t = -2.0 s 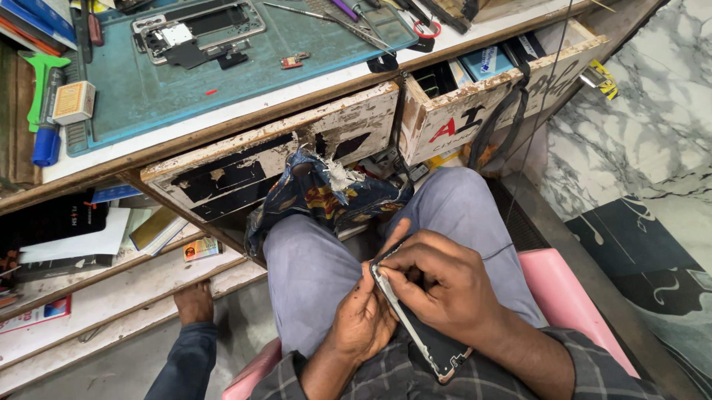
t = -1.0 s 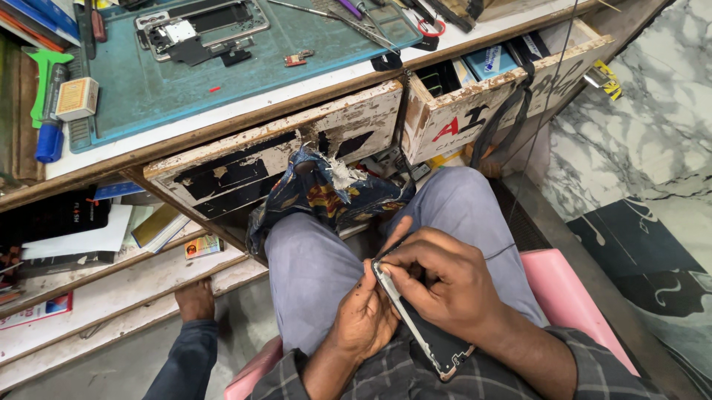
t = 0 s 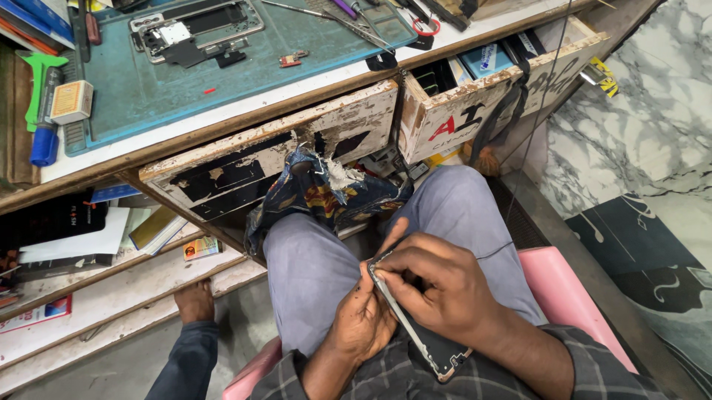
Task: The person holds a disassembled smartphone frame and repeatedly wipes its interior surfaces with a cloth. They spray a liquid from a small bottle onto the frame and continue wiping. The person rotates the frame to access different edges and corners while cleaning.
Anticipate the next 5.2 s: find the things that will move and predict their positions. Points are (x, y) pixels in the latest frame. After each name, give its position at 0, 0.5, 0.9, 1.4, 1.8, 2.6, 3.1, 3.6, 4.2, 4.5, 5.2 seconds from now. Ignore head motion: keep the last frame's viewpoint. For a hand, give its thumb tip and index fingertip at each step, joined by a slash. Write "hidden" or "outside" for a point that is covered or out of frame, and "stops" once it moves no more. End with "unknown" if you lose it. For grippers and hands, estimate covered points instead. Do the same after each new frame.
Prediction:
smartphone frame with silver and black inner plate: (421, 324) (420, 323) (420, 325) (420, 322) (421, 322) (425, 315) (418, 320) (417, 317) (419, 301) stops
left hand: (359, 258)/(399, 228) (358, 258)/(399, 227) (357, 259)/(399, 229) (359, 259)/(400, 228) (360, 259)/(401, 229) (362, 259)/(403, 232) (359, 259)/(403, 228) (357, 256)/(402, 228) (360, 252)/(406, 224) (355, 252)/(402, 225) (342, 248)/(389, 212)
right hand: (382, 277)/(385, 266) (385, 273)/(385, 261) (384, 279)/(385, 266) (385, 273)/(387, 263) (389, 274)/(388, 265) (401, 270)/(393, 260) (408, 286)/(382, 272) (406, 283)/(377, 268) (406, 315)/(378, 309) (422, 258)/(411, 231) (453, 225)/(445, 225)

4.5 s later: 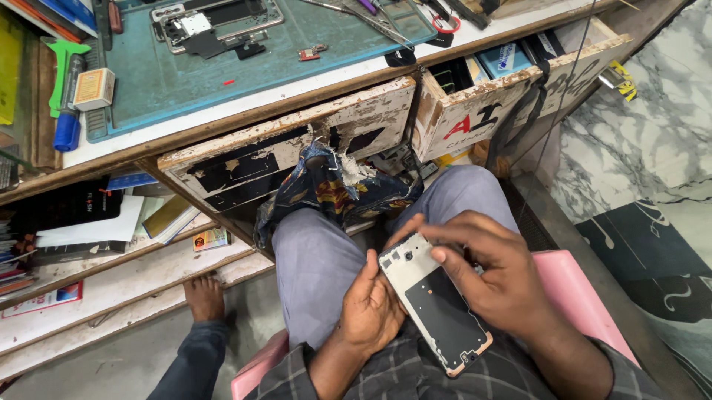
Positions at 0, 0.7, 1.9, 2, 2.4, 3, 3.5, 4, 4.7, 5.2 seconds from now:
smartphone frame with silver and black inner plate: (435, 303) (432, 301) (428, 314) (427, 314) (429, 314) (432, 300) (439, 298) (425, 279) (418, 301) (411, 320)
left hand: (368, 248)/(415, 224) (356, 243)/(403, 210) (354, 249)/(400, 216) (355, 247)/(402, 215) (358, 246)/(403, 214) (411, 282)/(402, 218) (415, 298)/(403, 223) (395, 273)/(382, 202) (345, 239)/(426, 242) (404, 270)/(442, 300)
right hand: (436, 256)/(426, 229) (467, 225)/(458, 225) (392, 274)/(397, 265) (391, 274)/(397, 265) (393, 271)/(400, 265) (413, 253)/(418, 250) (425, 246)/(442, 250) (446, 230)/(451, 230) (434, 267)/(432, 265) (403, 304)/(394, 294)

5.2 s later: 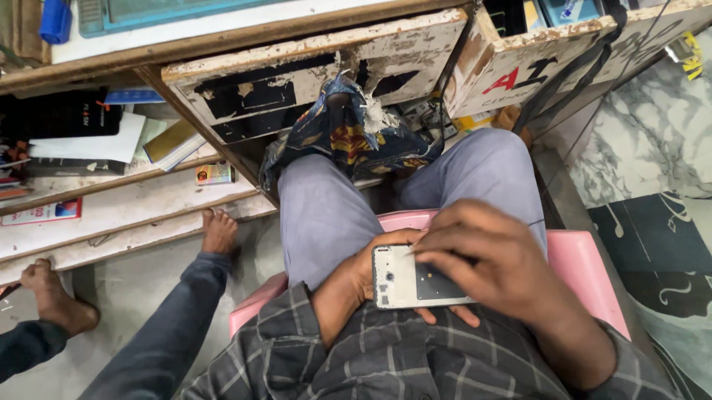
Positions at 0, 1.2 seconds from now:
smartphone frame with silver and black inner plate: (425, 278) (412, 287)
left hand: (425, 228)/(461, 262) (420, 236)/(446, 258)
right hand: (433, 258)/(426, 247) (396, 267)/(402, 253)

